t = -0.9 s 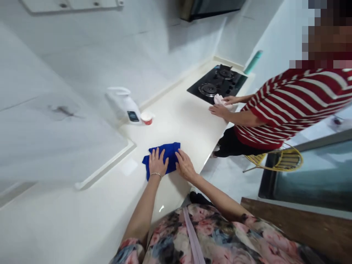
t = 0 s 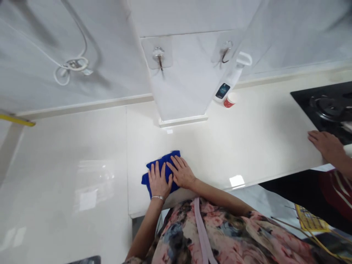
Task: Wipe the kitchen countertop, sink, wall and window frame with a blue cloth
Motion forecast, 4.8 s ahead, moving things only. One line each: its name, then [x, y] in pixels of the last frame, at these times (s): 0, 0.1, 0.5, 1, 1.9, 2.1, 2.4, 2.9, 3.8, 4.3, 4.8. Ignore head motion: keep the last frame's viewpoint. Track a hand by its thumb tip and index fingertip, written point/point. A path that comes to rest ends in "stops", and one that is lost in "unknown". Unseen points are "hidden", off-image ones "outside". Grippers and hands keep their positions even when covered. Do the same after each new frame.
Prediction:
blue cloth: [162, 173] [163, 166] [174, 138] [176, 137] [206, 169] [208, 172] [209, 173] [220, 176] [130, 184] [121, 159] [127, 136]
left hand: [168, 174]/[164, 163] [170, 167]/[165, 156] [177, 138]/[174, 129] [180, 138]/[178, 129] [210, 172]/[209, 159] [213, 176]/[210, 163] [213, 177]/[209, 164] [225, 185]/[222, 171] [131, 182]/[128, 172] [132, 158]/[126, 146] [143, 133]/[135, 125]
right hand: [173, 175]/[166, 162] [174, 168]/[168, 155] [180, 140]/[180, 129] [183, 139]/[182, 130] [214, 172]/[212, 161] [216, 175]/[214, 164] [217, 175]/[214, 164] [228, 183]/[228, 171] [203, 178]/[202, 168] [209, 179]/[208, 168] [207, 179]/[207, 169]

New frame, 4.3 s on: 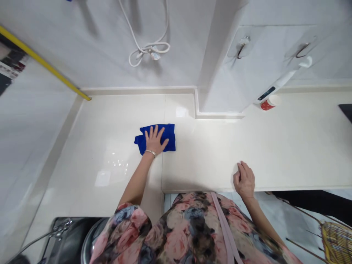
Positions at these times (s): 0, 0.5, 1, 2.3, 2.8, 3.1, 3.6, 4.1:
blue cloth: [157, 139] [163, 120] [177, 103] [190, 147] [183, 148] [177, 125] [178, 102] [178, 110]
left hand: [167, 139]/[162, 128] [178, 120]/[171, 112] [189, 103]/[186, 96] [200, 159]/[203, 146] [196, 157]/[197, 144] [190, 126]/[188, 117] [190, 102]/[188, 96] [190, 110]/[187, 103]

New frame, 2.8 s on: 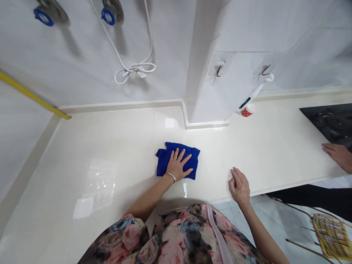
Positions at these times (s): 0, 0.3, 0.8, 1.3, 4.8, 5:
blue cloth: [178, 161] [169, 138] [168, 115] [169, 122] hidden hidden
left hand: [192, 169]/[191, 155] [182, 137]/[179, 129] [179, 114]/[178, 109] [181, 122]/[177, 115] unknown

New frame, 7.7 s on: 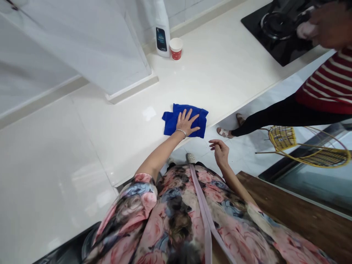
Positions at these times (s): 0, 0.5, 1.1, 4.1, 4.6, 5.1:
blue cloth: [186, 121] [179, 127] [164, 143] [189, 104] [149, 142] [131, 159]
left hand: [198, 128]/[197, 116] [184, 134]/[187, 123] [169, 152]/[167, 142] [131, 163]/[114, 159] [122, 179]/[115, 175] [126, 225]/[116, 231]
right hand: [215, 146]/[211, 142] [191, 138]/[185, 133] [168, 148]/[160, 139] [183, 109]/[192, 98] [146, 150]/[147, 134] [135, 167]/[125, 154]

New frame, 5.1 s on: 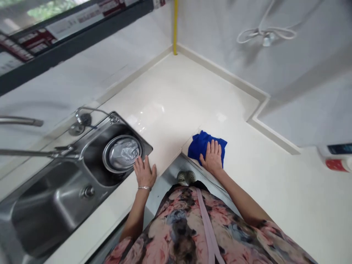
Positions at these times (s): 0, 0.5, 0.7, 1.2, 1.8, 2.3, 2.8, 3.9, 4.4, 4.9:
blue cloth: [207, 149] [192, 132] [189, 133] [177, 136] [177, 133] [175, 134] [162, 156] [140, 180] [148, 148] [131, 126]
left hand: [154, 165]/[147, 157] [149, 180]/[141, 172] [149, 180]/[140, 172] [154, 180]/[143, 172] [94, 236]/[89, 229] [88, 237]/[77, 239] [87, 236]/[76, 238] [86, 237]/[72, 239] [84, 238]/[72, 240] [81, 240]/[66, 243]
right hand: [201, 154]/[209, 143] [187, 138]/[192, 126] [183, 139]/[189, 127] [170, 140]/[175, 128] [171, 138]/[177, 126] [169, 137]/[172, 126] [159, 163]/[156, 151] [144, 182]/[135, 179] [148, 150]/[144, 147] [134, 125]/[130, 121]

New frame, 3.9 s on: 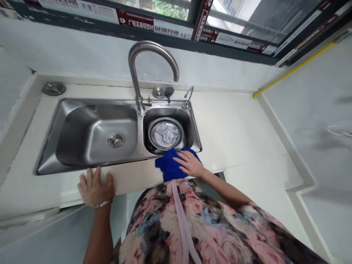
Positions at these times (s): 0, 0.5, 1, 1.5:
blue cloth: [177, 164] [195, 144] [193, 118] [198, 102]
right hand: [179, 168]/[173, 159] [195, 145]/[191, 140] [196, 118]/[194, 114] [199, 101]/[199, 97]

